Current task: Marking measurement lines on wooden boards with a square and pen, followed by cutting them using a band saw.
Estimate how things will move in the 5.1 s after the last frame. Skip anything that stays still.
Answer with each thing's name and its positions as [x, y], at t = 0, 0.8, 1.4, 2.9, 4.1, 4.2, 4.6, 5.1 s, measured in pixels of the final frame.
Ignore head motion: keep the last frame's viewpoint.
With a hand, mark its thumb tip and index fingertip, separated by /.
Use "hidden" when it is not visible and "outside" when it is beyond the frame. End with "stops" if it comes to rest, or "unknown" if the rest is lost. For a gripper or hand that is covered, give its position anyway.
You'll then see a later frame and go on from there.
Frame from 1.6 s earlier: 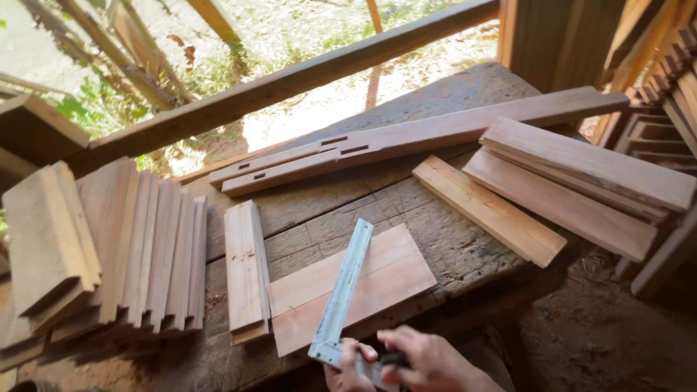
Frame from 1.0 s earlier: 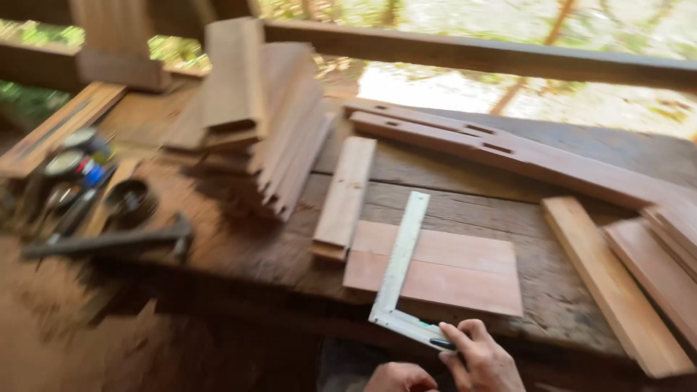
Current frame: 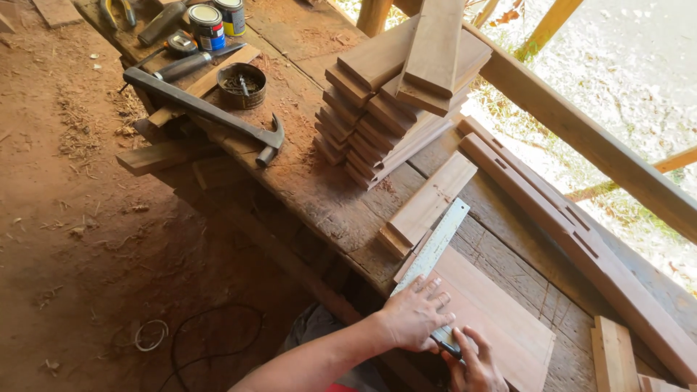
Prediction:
metal try square: [429, 257] [439, 266] [423, 254] [423, 250] [427, 236] [428, 235] [429, 233] [422, 255]
black and silver pen: [451, 350] [463, 357] [447, 345] [488, 266] [421, 246] [418, 249] [427, 236] [535, 290]
left hand: [435, 341]/[451, 311] [418, 233]/[413, 233] [419, 339]/[446, 292] [416, 323]/[446, 292] [417, 324]/[418, 317] [417, 323]/[419, 314] [417, 321]/[419, 312] [437, 327]/[442, 318]
right hand: [447, 355]/[456, 334] [459, 362]/[470, 346] [441, 352]/[451, 331] [463, 261]/[457, 258] [411, 253]/[411, 250] [408, 257]/[407, 253] [409, 256]/[408, 251] [514, 297]/[508, 285]

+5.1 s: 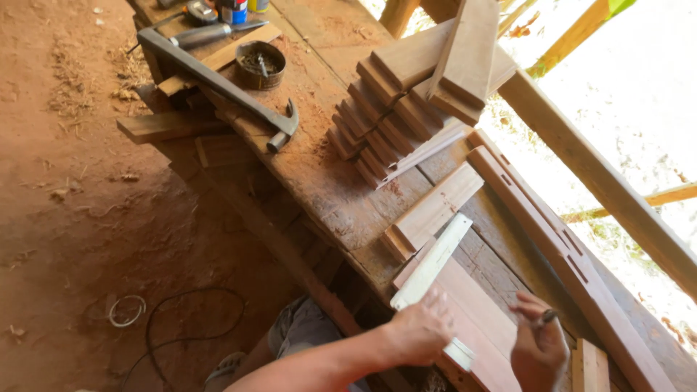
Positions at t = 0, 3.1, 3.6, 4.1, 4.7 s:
metal try square: [431, 265] hidden outside outside outside
black and silver pen: [541, 319] hidden outside outside outside
pale tenoned board with knots: [438, 207] [463, 210] [474, 344] [468, 349] [475, 348]
left hand: [436, 340]/[442, 331] [455, 245]/[444, 193] [467, 314]/[495, 322] [453, 352]/[464, 339] [495, 355]/[498, 313]

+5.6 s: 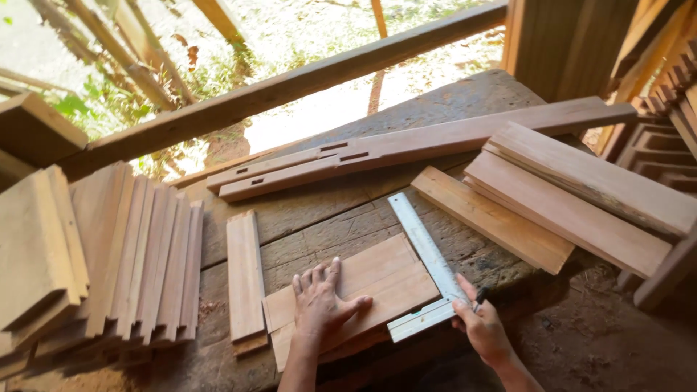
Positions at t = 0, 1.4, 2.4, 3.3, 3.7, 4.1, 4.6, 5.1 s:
metal try square: [429, 253] [421, 250] [399, 257] [399, 257] stops
black and silver pen: [478, 301] [459, 292] [439, 299] [436, 295] [436, 294] [437, 295] [475, 273] [447, 271]
left hand: [374, 299]/[337, 258] [371, 300]/[340, 256] [368, 292]/[340, 255] [385, 308]/[372, 278] [389, 344]/[372, 276] stops
right hand: [457, 304]/[454, 279] [444, 302]/[446, 272] [421, 311]/[429, 282] [419, 309]/[427, 283] [421, 307]/[429, 282] [423, 307]/[428, 280] [471, 261]/[448, 263] [426, 263]/[427, 265]

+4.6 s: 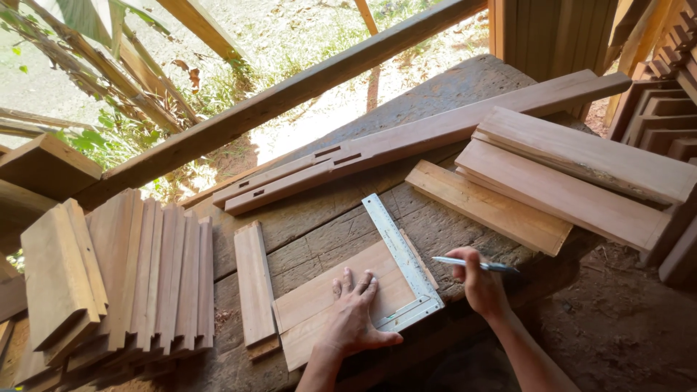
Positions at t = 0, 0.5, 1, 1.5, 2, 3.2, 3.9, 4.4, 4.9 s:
metal try square: [402, 252] [403, 252] [403, 251] [411, 257] [323, 321] [300, 312] [298, 309] [294, 314] [285, 324]
black and silver pen: [476, 265] [448, 265] [477, 308] [450, 311] [416, 359] [397, 327] [393, 325] [392, 305] [293, 305]
left hand: [397, 340]/[376, 278] [399, 339]/[376, 277] [402, 340]/[378, 276] [423, 353]/[393, 289] [370, 358]/[360, 354] [372, 363]/[340, 306] [365, 356]/[340, 303] [364, 354]/[339, 301] [351, 365]/[346, 338]
right hand: [470, 253]/[449, 257] [426, 259]/[427, 261] [458, 303]/[475, 324] [434, 313]/[431, 313] [420, 374]/[403, 340] [406, 331]/[382, 314] [403, 329]/[379, 312] [383, 307]/[368, 292] [294, 324]/[289, 321]

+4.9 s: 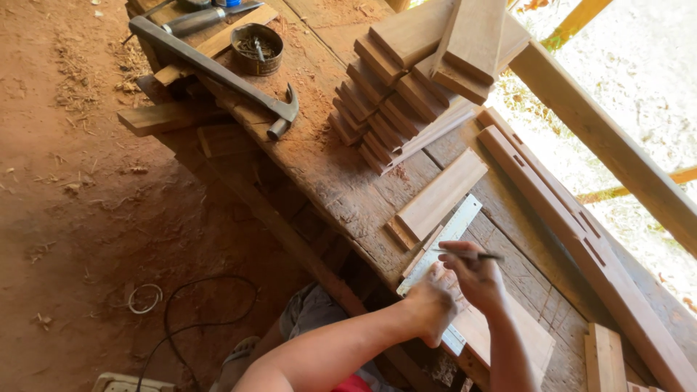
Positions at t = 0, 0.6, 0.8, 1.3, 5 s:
metal try square: [440, 244] [436, 245] [448, 239] [440, 245] outside
black and silver pen: [468, 254] [451, 235] [431, 249] [423, 261] outside
light brown tenoned board: [439, 196] [439, 196] [439, 196] [439, 196] [508, 288]
left hand: [430, 328]/[443, 312] [433, 329]/[449, 309] [433, 332]/[437, 316] [439, 324]/[445, 303] [495, 304]/[511, 270]
right hand: [448, 257]/[445, 248] [434, 249]/[434, 245] [422, 257]/[422, 255] [425, 273]/[423, 266] outside

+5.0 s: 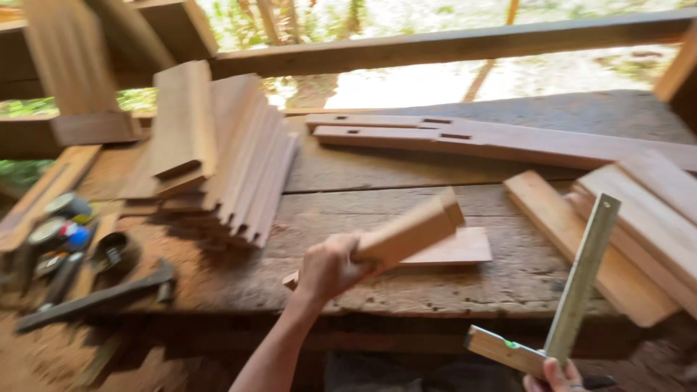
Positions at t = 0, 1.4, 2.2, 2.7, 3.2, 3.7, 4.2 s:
metal try square: [578, 283] [521, 289] [507, 256] [493, 265] [473, 252] stops
black and silver pen: [594, 383] [560, 366] [534, 313] [538, 340] [508, 304] stops
light brown tenoned board: [381, 242] [414, 289] [421, 288] [412, 289] stops
left hand: [377, 265]/[363, 233] [441, 319]/[437, 257] [445, 295]/[436, 254] [442, 284]/[434, 252] [441, 282]/[443, 263] [444, 323]/[478, 291] [445, 321]/[480, 290]
right hand: [554, 365]/[540, 357] [532, 360]/[546, 332] [516, 312]/[524, 288] [509, 333]/[515, 305] [483, 308]/[497, 289] stops

